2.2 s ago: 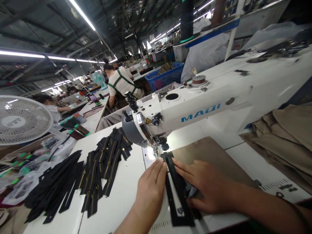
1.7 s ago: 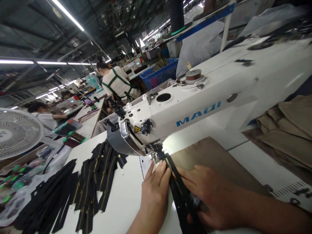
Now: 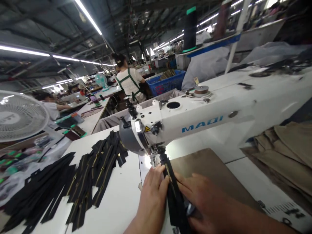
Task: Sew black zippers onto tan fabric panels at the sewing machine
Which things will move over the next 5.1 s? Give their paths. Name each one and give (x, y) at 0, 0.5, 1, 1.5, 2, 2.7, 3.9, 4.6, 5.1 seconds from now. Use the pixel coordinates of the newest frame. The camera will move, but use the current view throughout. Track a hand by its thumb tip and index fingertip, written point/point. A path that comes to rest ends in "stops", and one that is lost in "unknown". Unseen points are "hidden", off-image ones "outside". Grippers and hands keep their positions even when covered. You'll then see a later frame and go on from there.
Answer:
black zipper with gold teeth: (175, 192) (176, 200) (175, 199) (174, 196) (173, 187) (168, 199) (161, 188) (165, 191) (160, 178)
tan fabric panel: (207, 172) (209, 177) (208, 174) (210, 172) (215, 176) (199, 175) (187, 167) (189, 169) (185, 158)
metal thread snips: (190, 209) (191, 209) (190, 210) hidden hidden (182, 209) (171, 197) (175, 197) (170, 181)
left hand: (165, 184)/(171, 177) (165, 186)/(173, 178) (166, 188)/(172, 178) (164, 186)/(172, 175) (165, 188)/(170, 175) (159, 187)/(164, 178) (154, 179)/(160, 172) (156, 178)/(161, 170) (153, 179)/(159, 173)
right hand: (189, 219)/(170, 189) (186, 222)/(171, 192) (190, 220)/(171, 192) (188, 212)/(168, 179) (181, 196)/(169, 179) (177, 217)/(162, 191) (173, 200)/(151, 175) (171, 199)/(157, 174) (164, 186)/(155, 169)

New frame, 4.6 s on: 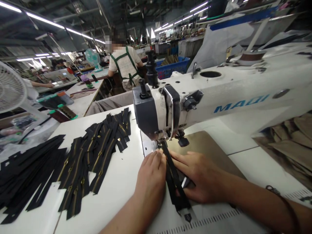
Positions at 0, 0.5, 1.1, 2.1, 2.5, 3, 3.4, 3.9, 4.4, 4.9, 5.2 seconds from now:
black zipper with gold teeth: (174, 177) (168, 164) (168, 161) (167, 162) (167, 161) (167, 163) (168, 164) (166, 153) (163, 149) (164, 150) (165, 151)
tan fabric panel: (202, 155) (198, 143) (201, 152) (200, 154) (200, 153) (200, 156) (200, 156) (195, 145) (191, 141) (193, 135) (194, 136)
metal thread snips: (185, 183) (179, 166) (192, 205) (192, 214) (194, 215) (192, 225) (193, 229) (182, 195) (177, 185) hidden hidden
left hand: (164, 164)/(169, 155) (160, 164)/(167, 158) (156, 169)/(166, 161) (162, 175)/(169, 168) (163, 175)/(168, 170) (164, 177)/(171, 172) (165, 177)/(171, 171) (159, 161)/(166, 159) (156, 161)/(163, 152) (159, 162)/(166, 155) (160, 160)/(166, 156)
right hand: (180, 185)/(164, 160) (173, 172)/(162, 154) (196, 195)/(172, 176) (200, 201)/(176, 182) (199, 202)/(175, 181) (189, 203)/(173, 185) (189, 205)/(173, 186) (177, 178)/(166, 168) (175, 172)/(166, 167) unknown

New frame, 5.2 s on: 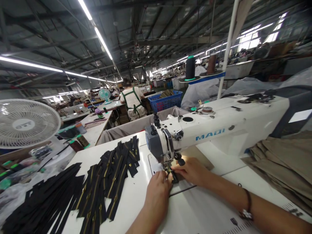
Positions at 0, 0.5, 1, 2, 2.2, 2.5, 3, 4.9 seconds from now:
black zipper with gold teeth: (172, 174) (172, 172) (172, 171) (172, 171) (172, 170) (170, 171) (169, 168) (186, 167)
tan fabric panel: (194, 159) (193, 159) (193, 161) (194, 160) (194, 159) (193, 161) (191, 156) (196, 193)
metal thread snips: hidden hidden (187, 185) (186, 196) (189, 186) (180, 189) (177, 179) hidden
left hand: (169, 183)/(174, 178) (170, 182)/(175, 176) (167, 179)/(172, 177) (174, 185)/(177, 180) (173, 187)/(177, 181) (174, 191)/(176, 185) (170, 181)/(172, 179) (165, 181)/(170, 176)
right hand: (175, 170)/(172, 171) (173, 165)/(172, 168) (184, 178)/(179, 177) (186, 189)/(182, 191) (183, 181)/(178, 181) (180, 184)/(174, 182) (176, 175)/(172, 174) (205, 210)/(186, 198)

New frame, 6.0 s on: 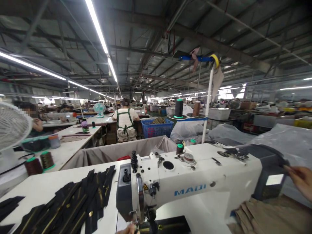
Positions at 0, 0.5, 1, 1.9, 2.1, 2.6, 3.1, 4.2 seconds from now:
black zipper with gold teeth: hidden (166, 232) outside (155, 233) (156, 232) outside (178, 212) (163, 227)
tan fabric panel: hidden outside outside outside outside outside outside (169, 212)

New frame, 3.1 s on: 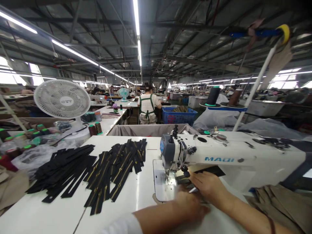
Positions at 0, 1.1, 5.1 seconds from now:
black zipper with gold teeth: (201, 173) (187, 179) (188, 177)
tan fabric panel: (188, 182) (192, 172) (192, 168)
metal thread snips: (192, 189) (181, 193) hidden
right hand: (198, 182)/(189, 183) (180, 185)/(176, 184) (206, 185)/(200, 183)

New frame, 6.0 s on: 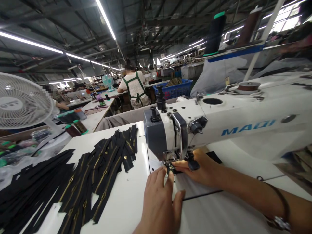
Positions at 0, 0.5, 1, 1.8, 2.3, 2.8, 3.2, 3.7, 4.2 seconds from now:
black zipper with gold teeth: (185, 164) (185, 162) (183, 159) (185, 159) (182, 163) (191, 219) (194, 219) (197, 211) (186, 215)
tan fabric panel: (199, 150) (198, 147) (199, 147) (200, 146) (215, 168) (239, 202) (239, 200) (232, 184) (236, 199)
metal thread snips: hidden hidden hidden hidden hidden (185, 198) (188, 199) (191, 194) (182, 199)
left hand: (178, 192)/(176, 174) (176, 189)/(175, 174) (178, 188)/(175, 172) (179, 188)/(175, 172) (172, 184)/(175, 176) (171, 189)/(176, 182) (174, 188)/(177, 183) (173, 186)/(177, 179) (171, 187)/(175, 178)

